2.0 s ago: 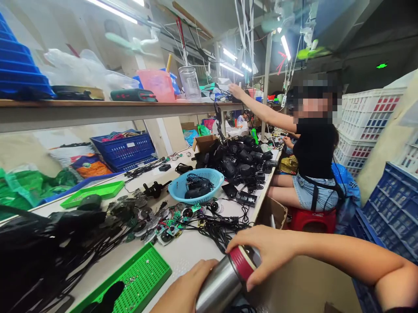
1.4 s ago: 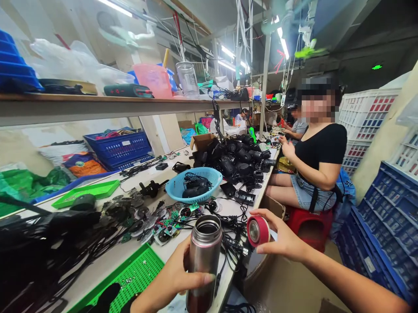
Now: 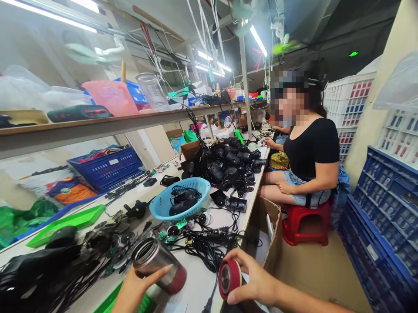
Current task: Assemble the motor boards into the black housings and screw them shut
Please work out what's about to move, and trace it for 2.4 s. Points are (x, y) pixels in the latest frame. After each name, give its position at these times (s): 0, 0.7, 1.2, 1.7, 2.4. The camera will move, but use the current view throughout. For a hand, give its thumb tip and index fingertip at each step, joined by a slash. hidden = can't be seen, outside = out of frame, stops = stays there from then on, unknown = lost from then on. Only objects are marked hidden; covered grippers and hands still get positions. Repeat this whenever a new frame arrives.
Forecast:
steel thermos body: (160, 266) (147, 255) (161, 250) (164, 251) (167, 248)
red thermos lid: (230, 279) (234, 276) (205, 252) (149, 227) (155, 224)
white snack packet: (247, 279) (261, 303) (225, 271) hidden hidden
left hand: (171, 263)/(161, 261) (165, 249)/(146, 239) (176, 246)/(159, 236) (176, 246)/(161, 239) (174, 243)/(162, 236)
right hand: (228, 312)/(226, 265) (232, 294)/(236, 260) (200, 271)/(204, 242) (149, 246)/(136, 227) (148, 244)/(139, 225)

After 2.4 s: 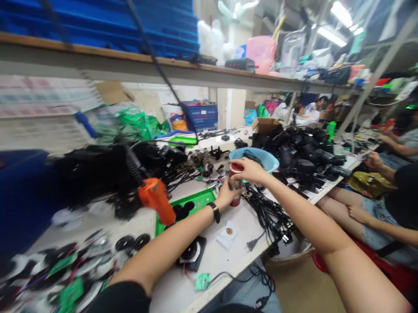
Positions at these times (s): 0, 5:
right hand: (230, 177)/(228, 162) (294, 142)/(292, 138)

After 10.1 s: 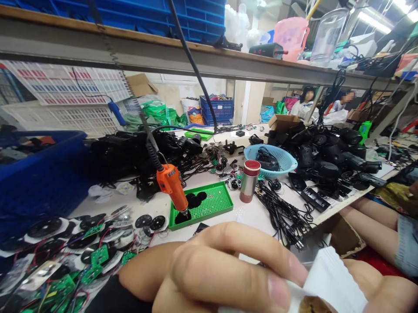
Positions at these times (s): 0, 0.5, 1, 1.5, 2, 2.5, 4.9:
white snack packet: hidden hidden (276, 234) (244, 223) (225, 212) (218, 213) (213, 214)

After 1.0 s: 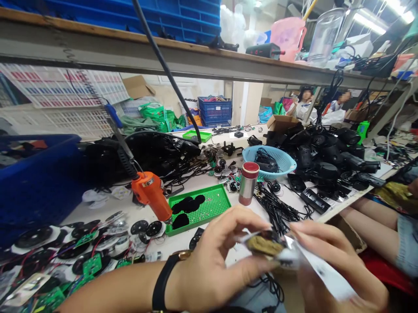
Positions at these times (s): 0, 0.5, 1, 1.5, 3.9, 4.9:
white snack packet: (274, 248) (242, 229) (223, 217) (216, 219) (210, 219) (210, 219)
left hand: (272, 263)/(272, 233) (239, 226)/(243, 225) (216, 220)/(218, 216) (205, 222)/(210, 221) (234, 147)/(232, 149) (218, 164)/(216, 165)

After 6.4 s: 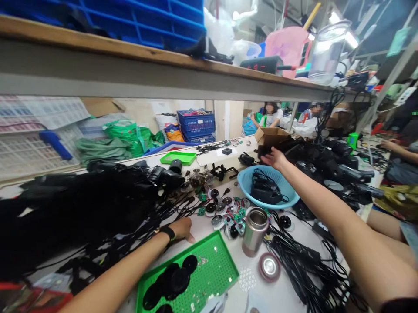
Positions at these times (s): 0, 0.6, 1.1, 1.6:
left hand: (200, 231)/(190, 233) (198, 233)/(191, 234) (191, 238)/(188, 231) unknown
right hand: (269, 147)/(266, 151) (270, 155)/(269, 158) (267, 150)/(266, 153) (275, 143)/(278, 143)

